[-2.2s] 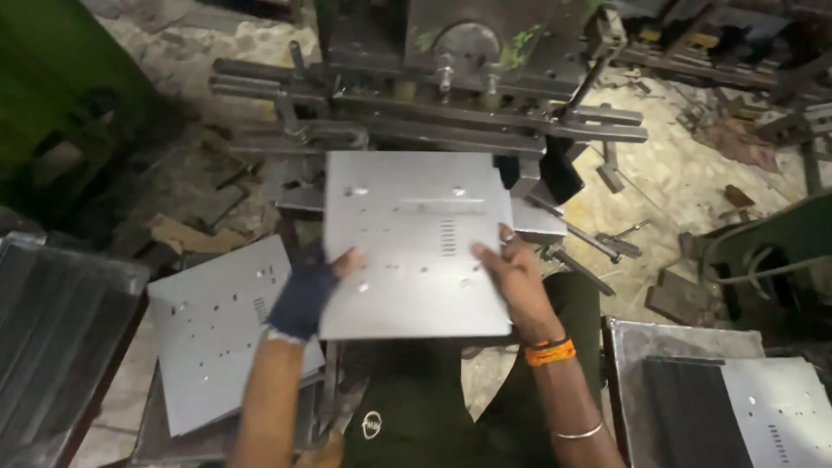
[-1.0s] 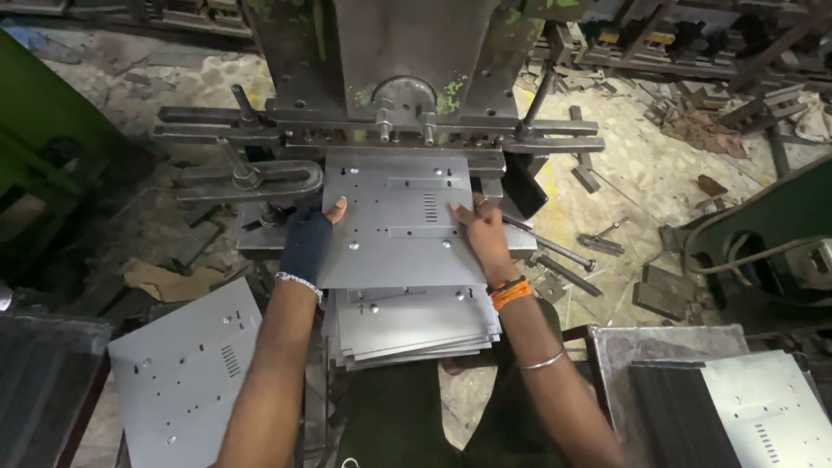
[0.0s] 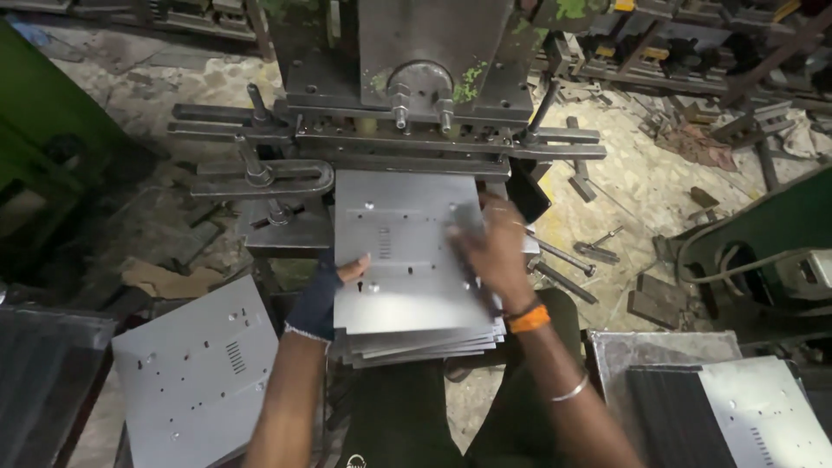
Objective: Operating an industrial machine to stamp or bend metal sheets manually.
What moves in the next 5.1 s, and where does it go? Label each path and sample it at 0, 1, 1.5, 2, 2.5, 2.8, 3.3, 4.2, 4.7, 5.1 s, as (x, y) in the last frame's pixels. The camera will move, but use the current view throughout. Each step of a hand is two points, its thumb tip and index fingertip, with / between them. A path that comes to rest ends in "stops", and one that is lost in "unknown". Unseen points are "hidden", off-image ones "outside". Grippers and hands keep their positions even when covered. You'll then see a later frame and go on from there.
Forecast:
perforated grey metal sheet: (410, 250) (411, 218) (430, 318) stops
perforated grey metal sheet: (202, 374) (202, 374) (202, 374) (209, 371) (171, 384) (260, 323) (418, 218) (419, 211) (412, 279) (429, 238)
left hand: (366, 261)/(371, 256) (349, 199)/(352, 200) (281, 256)/(274, 252) (148, 401)/(125, 425) (120, 402)/(141, 424) (197, 370)/(201, 355) (365, 221)/(361, 209) (353, 206)/(353, 200) (316, 241)/(362, 246) (375, 245)/(370, 225)
right hand: (451, 232)/(463, 210) (467, 208)/(464, 203) (456, 212)/(471, 181) (254, 378)/(270, 363) (224, 402)/(225, 369) (350, 354)/(343, 315) (472, 209)/(474, 202) (456, 193)/(479, 189) (396, 258)/(378, 201) (470, 217)/(496, 194)

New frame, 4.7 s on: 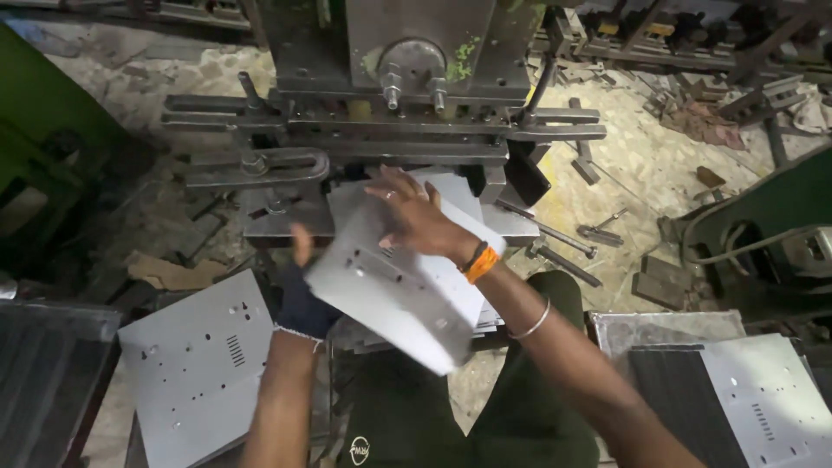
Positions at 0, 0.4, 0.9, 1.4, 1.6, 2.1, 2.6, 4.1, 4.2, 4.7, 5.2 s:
perforated grey metal sheet: (397, 270) (415, 228) (417, 209) (401, 209) (402, 209) (401, 218) (404, 292) stops
perforated grey metal sheet: (202, 368) (202, 368) (202, 368) (202, 368) (202, 368) (202, 368) (202, 368) (395, 261) (406, 229) (406, 200) (406, 201)
left hand: (305, 234)/(353, 238) (366, 237)/(362, 217) (357, 209)/(363, 201) (339, 208)/(343, 211) (339, 208)/(342, 205) (343, 217)/(343, 205) (165, 342)/(162, 333) (338, 258)/(348, 250) (354, 232)/(357, 222) (356, 189)/(349, 190) (352, 189)/(350, 188)
right hand: (386, 249)/(366, 192) (461, 206)/(487, 182) (478, 203)/(474, 198) (463, 199)/(470, 199) (464, 200)/(474, 199) (459, 205)/(462, 193) (296, 309)/(291, 294) (448, 257)/(449, 228) (462, 228)/(459, 210) (462, 188)/(472, 187) (455, 185)/(458, 186)

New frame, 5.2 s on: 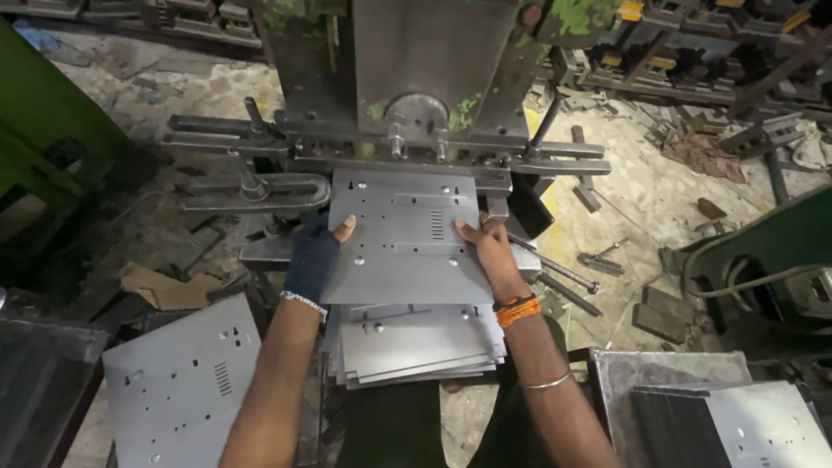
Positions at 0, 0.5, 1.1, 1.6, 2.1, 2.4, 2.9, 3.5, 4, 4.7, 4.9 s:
perforated grey metal sheet: (407, 235) (406, 254) (376, 327) (401, 275) (413, 239) (408, 241) (410, 241) (409, 257) (381, 339) stops
perforated grey metal sheet: (190, 393) (190, 393) (190, 393) (190, 393) (190, 393) (190, 393) (190, 393) (190, 393) (190, 393) (179, 385) (235, 365)
left hand: (353, 221)/(350, 219) (298, 230)/(363, 231) (280, 279)/(337, 279) (340, 283)/(361, 284) (357, 227)/(361, 232) (353, 225)/(356, 235) (352, 224)/(352, 226) (352, 240)/(349, 234) (156, 388)/(153, 378) (105, 425)/(116, 452) (185, 398)/(196, 387)
right hand: (458, 221)/(461, 221) (444, 240)/(473, 228) (381, 283)/(392, 228) (475, 236)/(487, 218) (477, 228)/(479, 222) (471, 226)/(475, 220) (471, 225)/(466, 219) (474, 235)/(475, 234) (271, 387)/(263, 361) (225, 414)/(238, 370) (317, 414)/(311, 367)

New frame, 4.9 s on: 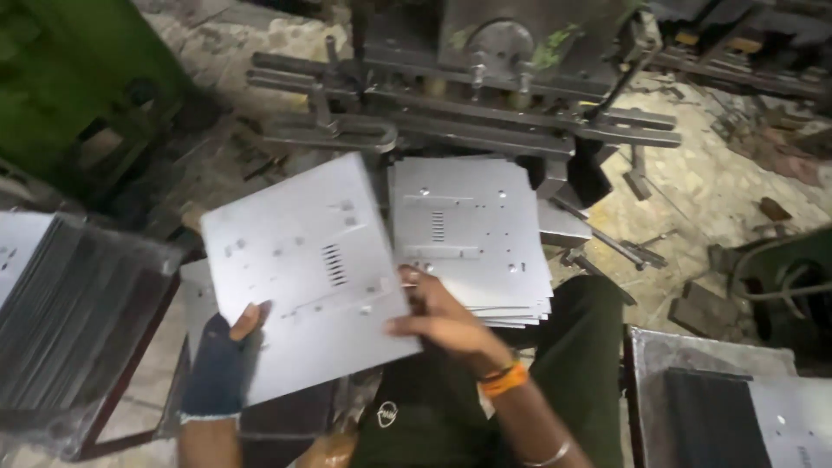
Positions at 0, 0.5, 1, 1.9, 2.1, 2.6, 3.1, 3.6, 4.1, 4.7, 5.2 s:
perforated grey metal sheet: (309, 277) (478, 192) (473, 182) (451, 252) (479, 231) (483, 185) (475, 185) (474, 188) (474, 236) stops
perforated grey metal sheet: (199, 292) (199, 292) (199, 292) (199, 292) (199, 292) (199, 292) (199, 292) (199, 292) (199, 292) (250, 315) (357, 270)
left hand: (260, 302)/(265, 299) (435, 188)/(416, 187) (426, 166)/(413, 168) (371, 186)/(421, 191) (414, 207)/(435, 215) (428, 162)/(425, 180) (416, 159)/(411, 162) (417, 162)/(409, 168) (259, 280)/(247, 272) (187, 330)/(182, 350) (317, 262)/(311, 251)
right hand: (389, 324)/(382, 285) (537, 198)/(535, 200) (529, 183)/(534, 191) (464, 206)/(461, 159) (450, 223)/(448, 171) (549, 188)/(550, 180) (533, 182)/(528, 175) (533, 186)/(536, 183) (352, 310)/(347, 289) (280, 339)/(290, 311) (422, 283)/(432, 254)

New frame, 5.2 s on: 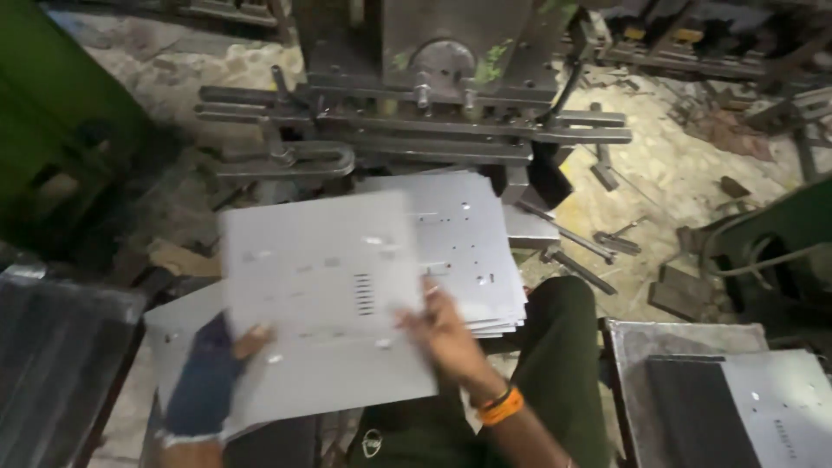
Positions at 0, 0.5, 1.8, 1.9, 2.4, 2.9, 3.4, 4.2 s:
perforated grey metal sheet: (328, 306) (445, 201) (428, 278) (446, 270) (456, 218) (441, 205) (438, 209) (447, 270)
perforated grey metal sheet: (179, 341) (179, 341) (179, 341) (179, 341) (179, 341) (179, 341) (179, 341) (223, 363)
left hand: (283, 304)/(279, 290) (393, 196)/(384, 195) (341, 225)/(388, 219) (344, 224)/(399, 232) (403, 205)/(401, 210) (390, 179)/(363, 172) (385, 186)/(368, 181) (181, 379)/(171, 387)
right hand: (394, 312)/(403, 279) (498, 196)/(495, 201) (429, 236)/(408, 187) (423, 252)/(396, 195) (517, 202)/(511, 196) (499, 189)/(496, 187) (494, 193)/(501, 191) (269, 372)/(279, 345)

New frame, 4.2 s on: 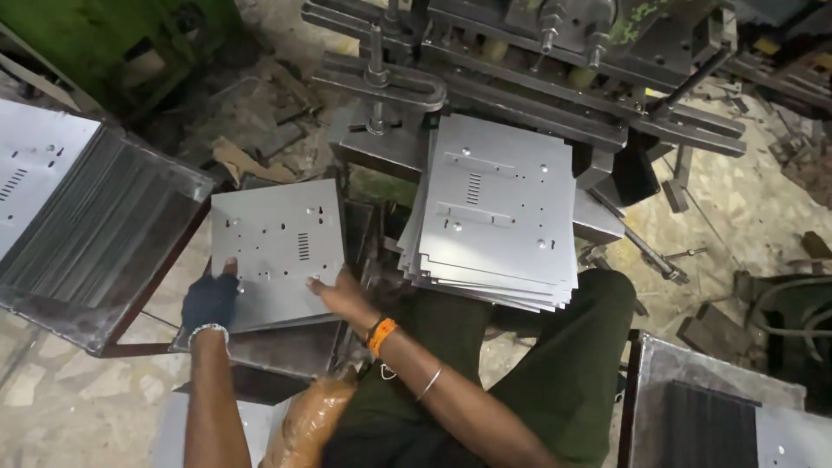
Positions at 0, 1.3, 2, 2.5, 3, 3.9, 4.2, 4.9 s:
perforated grey metal sheet: (278, 254) (530, 155) (521, 157) (501, 203) (521, 193) (527, 163) (527, 164) (517, 200)
left hand: (229, 261)/(218, 266) (476, 143)/(468, 140) (464, 134)/(455, 141) (412, 144)/(469, 163) (484, 196)/(481, 190) (480, 132)/(468, 132) (480, 134)/(474, 133) (252, 239)/(244, 229)
right hand: (310, 277)/(322, 257) (587, 147)/(582, 150) (581, 146)/(579, 153) (524, 176)/(534, 127) (558, 185)/(590, 153) (594, 165)/(591, 158) (593, 167)/(593, 160) (332, 273)/(334, 249)

